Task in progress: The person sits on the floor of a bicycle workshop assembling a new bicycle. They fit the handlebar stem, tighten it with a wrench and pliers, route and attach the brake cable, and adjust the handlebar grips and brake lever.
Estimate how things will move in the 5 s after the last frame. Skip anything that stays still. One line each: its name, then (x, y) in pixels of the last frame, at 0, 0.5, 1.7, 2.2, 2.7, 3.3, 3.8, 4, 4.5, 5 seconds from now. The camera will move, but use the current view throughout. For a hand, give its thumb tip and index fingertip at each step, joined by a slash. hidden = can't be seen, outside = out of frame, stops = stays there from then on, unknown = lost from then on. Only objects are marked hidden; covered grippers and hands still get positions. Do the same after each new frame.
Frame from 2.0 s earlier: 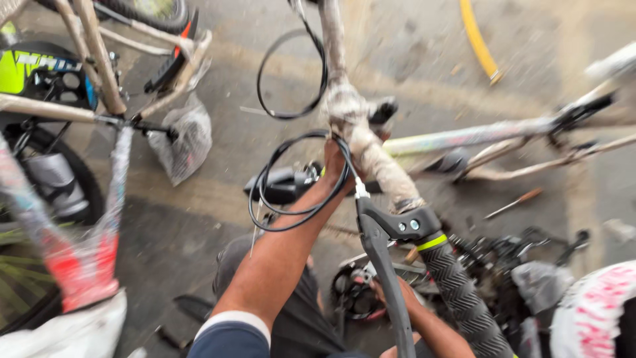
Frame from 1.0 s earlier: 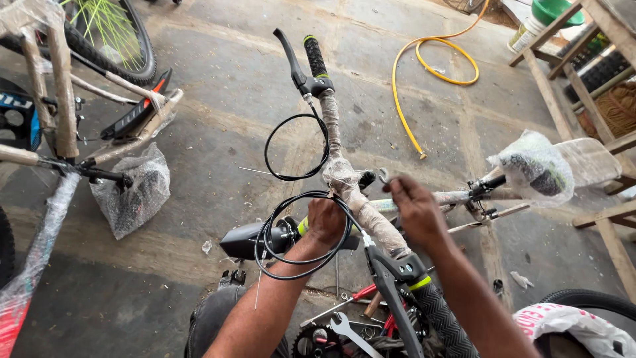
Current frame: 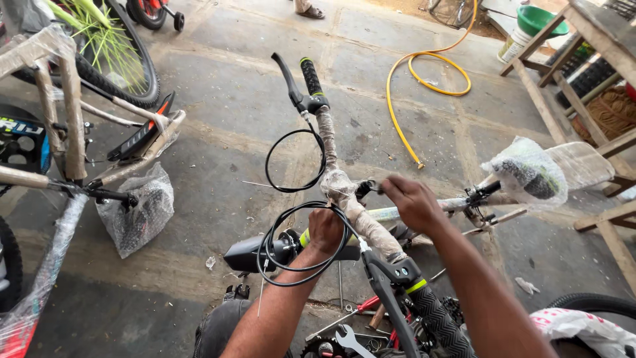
small steel wrench: (378, 187) (376, 185) (370, 187) (372, 184) (450, 219) (485, 264) (380, 194) (369, 185) (375, 191) (375, 190)
partly assembled bicycle with wrapped handlebar: (351, 206) (351, 206) (344, 209) (346, 211) (355, 202) (360, 188) (346, 211) stops
left hand: (345, 211)/(342, 219) (343, 208)/(340, 218) (348, 216)/(339, 218) (352, 216)/(352, 209) (351, 208)/(342, 209) outside outside/(478, 355) outside outside outside
right hand: (384, 182)/(381, 186) (382, 178)/(381, 184) (378, 183)/(375, 191) (374, 178)/(375, 186) (455, 234)/(436, 232) (480, 270)/(459, 264) (387, 195)/(383, 196) (373, 179)/(373, 184) (383, 189)/(381, 193) (380, 189)/(382, 197)

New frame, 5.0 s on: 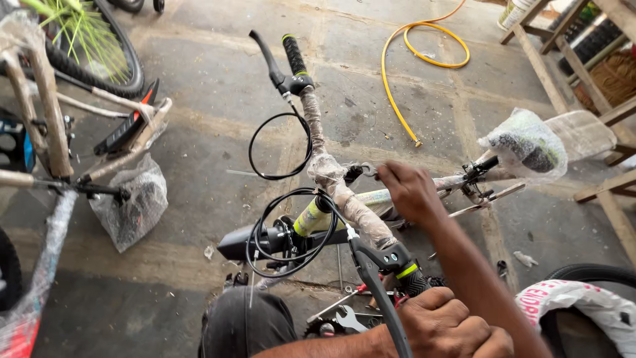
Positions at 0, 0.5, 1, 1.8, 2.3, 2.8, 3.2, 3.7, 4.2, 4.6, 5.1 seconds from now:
small steel wrench: (372, 171) (365, 171) (354, 168) (360, 164) (361, 174) (336, 169) (319, 173) (319, 168) (346, 171) (352, 167) (356, 172)
partly assembled bicycle with wrapped handlebar: (340, 193) (334, 193) (328, 199) (338, 193) (337, 196) (310, 199) (293, 197) (293, 197) (321, 197) (327, 194) (333, 197)
left hand: (474, 347)/(475, 342) (468, 348)/(471, 345) (458, 347)/(471, 345) (469, 337)/(475, 332) (468, 344)/(474, 345) (430, 346)/(432, 337) outside/(428, 342) outside/(420, 342) outside/(447, 348) (454, 348)/(457, 340) (465, 348)/(471, 346)
right hand: (377, 169)/(380, 177) (370, 168)/(371, 174) (357, 165)/(359, 170) (362, 158)/(362, 164) (362, 178)/(372, 185) (340, 166)/(340, 169) (314, 178)/(329, 184) (320, 165)/(327, 171) (349, 178)/(354, 180) (350, 162)/(355, 168) (355, 172)/(364, 181)

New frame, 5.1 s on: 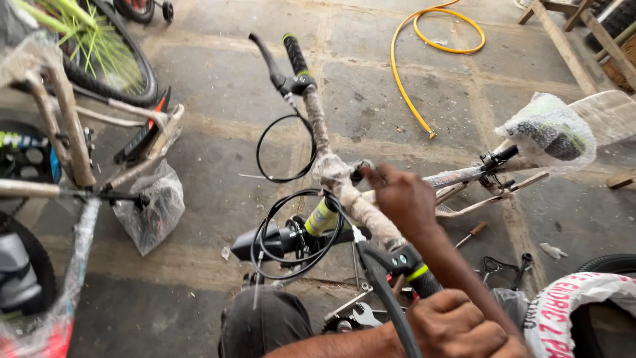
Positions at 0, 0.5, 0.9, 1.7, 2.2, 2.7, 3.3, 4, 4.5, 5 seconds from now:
small steel wrench: (368, 167) (366, 163) (364, 167) (371, 165) (372, 157) (371, 165) (361, 149) hidden hidden hidden
partly assembled bicycle with wrapped handlebar: (346, 194) (344, 193) (345, 197) (348, 194) (346, 190) (347, 196) (345, 184) (357, 173) stops
left hand: (488, 344)/(494, 343) (476, 347)/(487, 341) (480, 348)/(484, 347) (490, 342)/(503, 346) (488, 349)/(486, 339) (479, 345)/(495, 348) (506, 326)/(470, 311) (262, 197)/(263, 193) (278, 135)/(278, 128) unknown
right hand: (367, 168)/(377, 176) (364, 158)/(370, 164) (361, 171)/(373, 177) (364, 168)/(371, 159) (374, 150)/(378, 159) (369, 177)/(371, 160) (365, 145)/(370, 147) (347, 284)/(353, 277) (376, 308)/(380, 297) (380, 306)/(383, 294)

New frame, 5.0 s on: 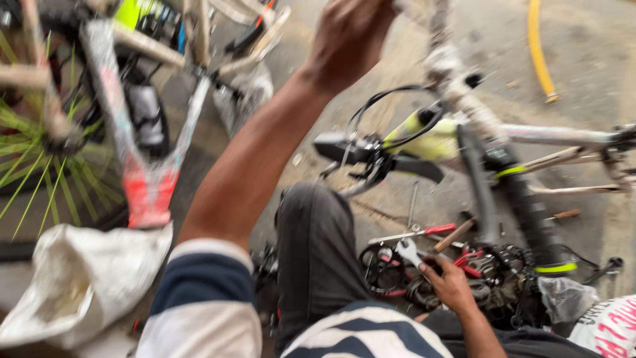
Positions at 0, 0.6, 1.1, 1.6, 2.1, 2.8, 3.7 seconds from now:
partly assembled bicycle with wrapped handlebar: (460, 97) (444, 104) (436, 98) (430, 100) (427, 112) (475, 124) (449, 139)
coiled black brake cable: (392, 36) (387, 35) (378, 32) (360, 11) (406, 50) (343, 173) (335, 235)
right hand: (418, 263)/(424, 255) (577, 248)/(508, 204) (535, 244)/(487, 198) (512, 230)/(482, 198) (477, 235)/(473, 207) (557, 271)/(557, 232) (538, 314)/(487, 224)

